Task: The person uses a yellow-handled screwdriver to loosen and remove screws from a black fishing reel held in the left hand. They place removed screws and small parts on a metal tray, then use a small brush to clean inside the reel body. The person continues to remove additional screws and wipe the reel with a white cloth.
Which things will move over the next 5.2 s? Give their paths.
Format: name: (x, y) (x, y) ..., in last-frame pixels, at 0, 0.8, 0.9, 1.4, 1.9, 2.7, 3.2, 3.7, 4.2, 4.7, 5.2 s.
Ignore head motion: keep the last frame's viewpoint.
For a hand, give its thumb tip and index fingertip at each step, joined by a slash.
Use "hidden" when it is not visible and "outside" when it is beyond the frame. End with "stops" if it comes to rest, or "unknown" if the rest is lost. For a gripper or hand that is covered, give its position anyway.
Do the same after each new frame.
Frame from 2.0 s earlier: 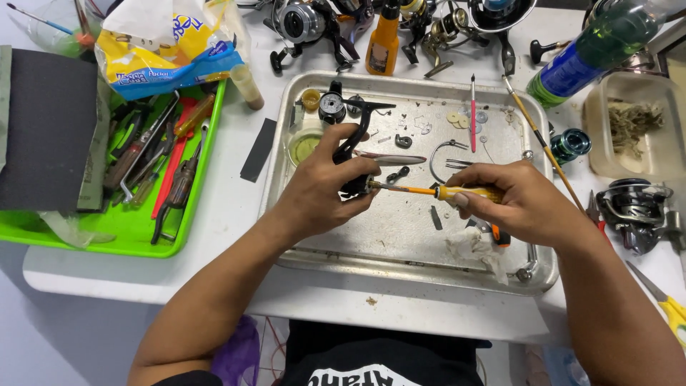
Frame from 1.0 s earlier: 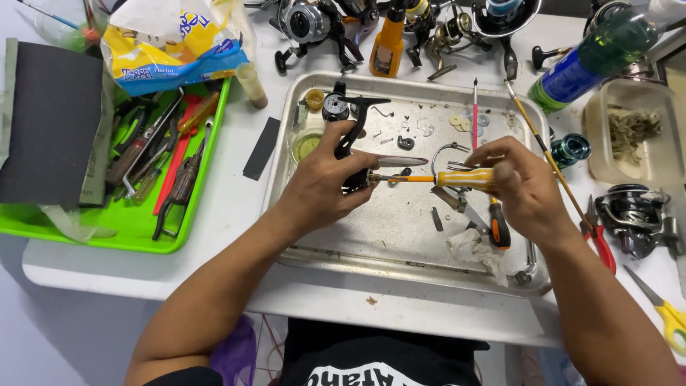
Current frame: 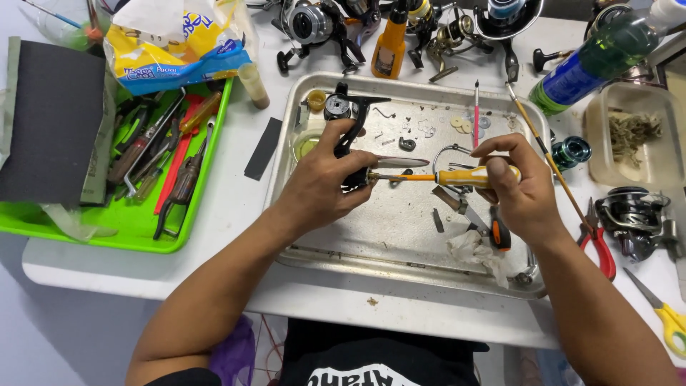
black fishing reel body: (352, 168) (350, 166) (350, 166) (351, 166) (347, 166) (383, 197) (349, 167) (344, 163) (341, 162) (347, 166) (355, 172)
yellow-handled screwdriver: (445, 178) (445, 175) (445, 176) (450, 172) (409, 209) (395, 229) stops
left hand: (372, 184)/(374, 162) (365, 177)/(370, 163) (365, 177)/(370, 162) (368, 179)/(372, 162) (370, 177)/(373, 160) (398, 213)/(406, 190) (378, 176)/(371, 156) (372, 170)/(363, 152) (370, 170)/(363, 152) (376, 176)/(368, 154) (378, 188)/(366, 149)
right hand: (492, 162)/(477, 156) (499, 162)/(481, 146) (491, 165)/(485, 143) (483, 176)/(489, 148) (434, 211)/(421, 191) (404, 217)/(406, 206) (387, 226)/(386, 225) (347, 297)/(367, 299) (502, 353)/(469, 352) (643, 346)/(553, 330) (369, 197)/(371, 159)

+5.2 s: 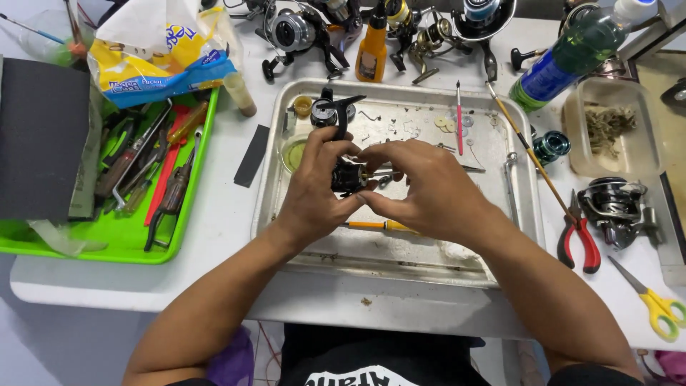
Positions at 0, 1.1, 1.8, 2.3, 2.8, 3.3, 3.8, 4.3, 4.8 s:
black fishing reel body: (345, 174) (331, 166) (329, 171) (323, 159) (315, 159) (340, 178) (340, 178) (343, 181) (365, 193)
yellow-handled screwdriver: (388, 225) (388, 225) (388, 225) (388, 225) (388, 225) (396, 228) (497, 182) (503, 205) (503, 209)
notched silver ring plate: (366, 175) (446, 164) (383, 178) hidden hidden hidden hidden hidden hidden
left hand: (368, 188)/(355, 151) (368, 179)/(341, 143) (367, 187)/(341, 147) (338, 178)/(337, 145) (323, 176)/(332, 142) (348, 206)/(356, 168) (345, 202)/(353, 167) (351, 208)/(358, 172) (386, 219)/(385, 185)
right hand: (360, 198)/(360, 161) (462, 177)/(440, 150) (395, 188)/(378, 167) (335, 196)/(342, 186) (340, 202)/(348, 189) (410, 239)/(403, 221) (492, 191)/(495, 173) (493, 211)/(504, 165) (486, 174)/(502, 160)

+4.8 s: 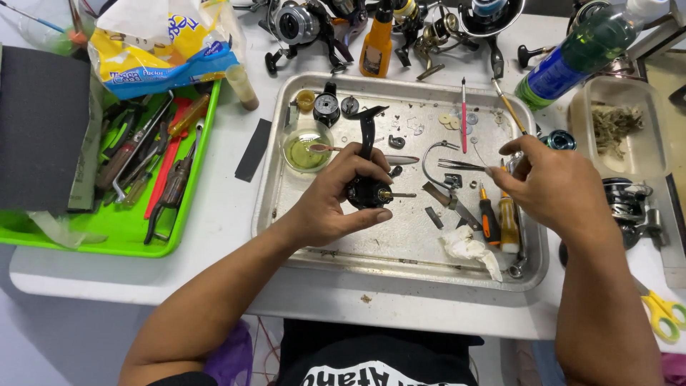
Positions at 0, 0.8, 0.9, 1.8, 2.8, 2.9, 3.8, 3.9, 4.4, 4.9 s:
black fishing reel body: (368, 189) (360, 179) (361, 182) (342, 176) (337, 170) (338, 170) (338, 160) stops
small orange and black screwdriver: (488, 218) (488, 218) (488, 218) (488, 218) (488, 218) (484, 212) (448, 195) (439, 200) (402, 208) (374, 198)
left hand: (388, 215)/(388, 181) (357, 166)/(369, 157) (350, 158)/(366, 157) (326, 141)/(355, 148) (325, 144)/(348, 132) (324, 142)/(350, 133) (302, 132)/(354, 133) (295, 131)/(352, 132) (332, 152)/(357, 131) (325, 152)/(355, 129)
right hand: (490, 171)/(507, 157) (443, 182)/(442, 168) (444, 179)/(444, 167) (498, 166)/(514, 173) (476, 210)/(510, 212) (478, 210)/(509, 215) (449, 197)/(447, 190) (442, 204)/(441, 198) (416, 219)/(407, 200) (394, 215)/(386, 196)

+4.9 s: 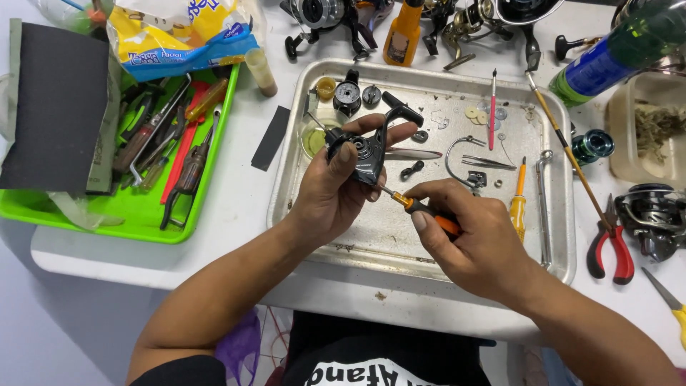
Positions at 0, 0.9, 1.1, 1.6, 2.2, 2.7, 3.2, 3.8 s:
black fishing reel body: (363, 155) (366, 152) (369, 158) (366, 156) (358, 145) (365, 152) (367, 152) (375, 169)
small orange and black screwdriver: (427, 212) (434, 206) (432, 212) (430, 205) (437, 198) (425, 214) (425, 212) (434, 224)
left hand: (351, 147)/(381, 123) (356, 150)/(381, 130) (363, 150)/(387, 141) (365, 150)/(383, 134) (339, 137)/(366, 126) (338, 134)/(377, 132) (341, 136)/(379, 134) (374, 163)/(393, 151)
right hand: (418, 216)/(410, 196) (425, 207)/(413, 198) (422, 216)/(407, 208) (420, 206)/(406, 197) (425, 202)/(428, 184) (412, 214)/(405, 188) (411, 215)/(405, 186) (423, 227)/(404, 208)

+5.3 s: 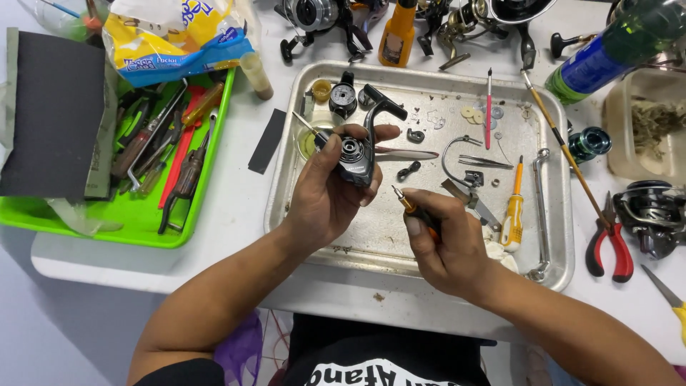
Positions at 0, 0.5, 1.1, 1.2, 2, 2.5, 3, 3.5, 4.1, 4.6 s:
black fishing reel body: (354, 155) (357, 168) (390, 200) (384, 196) (373, 189) (363, 178) (376, 196) (388, 208) (382, 214) (376, 192)
small orange and black screwdriver: (419, 216) (505, 221) (472, 202) (458, 200) (470, 200) (439, 227) (434, 213) (430, 216) (423, 219) (415, 212)
crumpled white cloth: (502, 257) (485, 248) (431, 209) (421, 204) (411, 191) (410, 241) (414, 236) stops
left hand: (334, 137)/(363, 132) (368, 169)/(370, 150) (423, 228)/(424, 197) (418, 218)/(410, 193) (408, 202)/(402, 192) (363, 164)/(390, 147) (364, 198)/(403, 164) (414, 238)/(424, 189) (414, 225)/(422, 195) (392, 199)/(400, 170)
right hand: (421, 217)/(412, 194) (487, 244)/(491, 217) (438, 214)/(437, 205) (425, 209)/(428, 200) (437, 217)/(445, 192) (431, 245)/(430, 225) (420, 215)/(412, 197) (429, 229)/(420, 210) (425, 229)/(429, 227) (413, 219)/(411, 196)

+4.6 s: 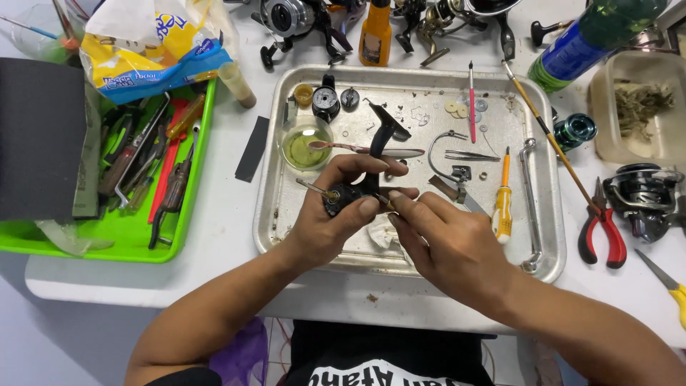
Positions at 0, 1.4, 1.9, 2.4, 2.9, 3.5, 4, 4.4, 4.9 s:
black fishing reel body: (356, 195) (375, 226) (346, 188) (340, 189) (349, 191) (360, 206) (367, 215) stops
small orange and black screwdriver: (399, 212) (409, 226) (438, 209) (438, 217) (437, 224) (432, 219) (418, 224) (431, 229) (437, 229)
left hand: (371, 202)/(379, 171) (392, 232)/(409, 205) (340, 175)/(363, 150) (317, 164)/(356, 149) (320, 171)/(363, 154) (348, 220)/(387, 175) (391, 249)/(405, 187) (362, 231)/(404, 192) (350, 220)/(405, 190)
right hand: (397, 219)/(393, 196) (406, 234)/(408, 228) (421, 214)/(415, 196) (415, 229)/(419, 226) (422, 229)/(406, 216) (413, 219)/(399, 204) (412, 226)/(404, 216) (413, 232)/(403, 222) (415, 231)/(400, 220)

